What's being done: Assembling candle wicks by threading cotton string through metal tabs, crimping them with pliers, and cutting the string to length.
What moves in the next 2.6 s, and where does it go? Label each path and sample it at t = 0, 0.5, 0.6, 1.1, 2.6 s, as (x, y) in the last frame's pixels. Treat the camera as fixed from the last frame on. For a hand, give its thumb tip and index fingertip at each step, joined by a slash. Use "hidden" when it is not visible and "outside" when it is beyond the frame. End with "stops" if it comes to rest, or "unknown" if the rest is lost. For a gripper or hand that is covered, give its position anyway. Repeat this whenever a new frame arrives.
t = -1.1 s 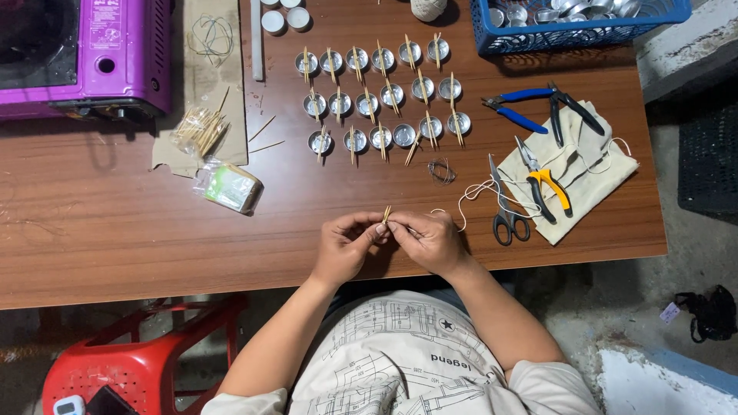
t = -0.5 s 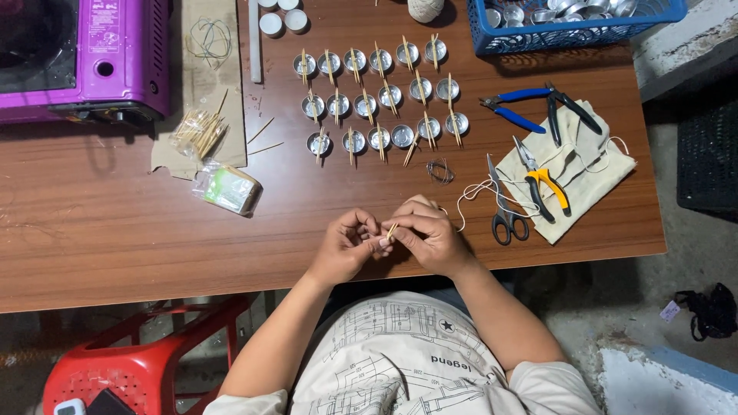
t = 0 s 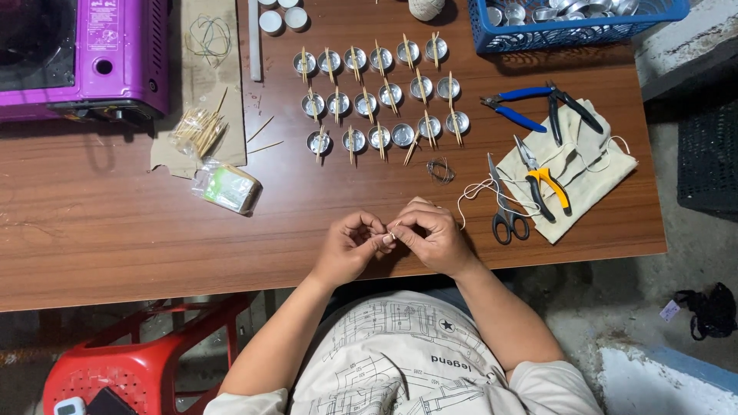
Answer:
pair of thin wooden sticks: (390, 237) (395, 231) (395, 231) (394, 225) (383, 217)
length of white cotton string: (460, 207) (459, 207) (459, 207) (461, 201) (443, 210)
left hand: (390, 238)/(383, 231) (390, 231)/(396, 225) (391, 231)/(398, 226) (387, 231)/(392, 230) (380, 225)/(386, 227)
right hand: (391, 227)/(391, 233) (397, 217)/(396, 225) (395, 218)/(396, 226) (408, 215)/(402, 211) (440, 185)/(446, 157)

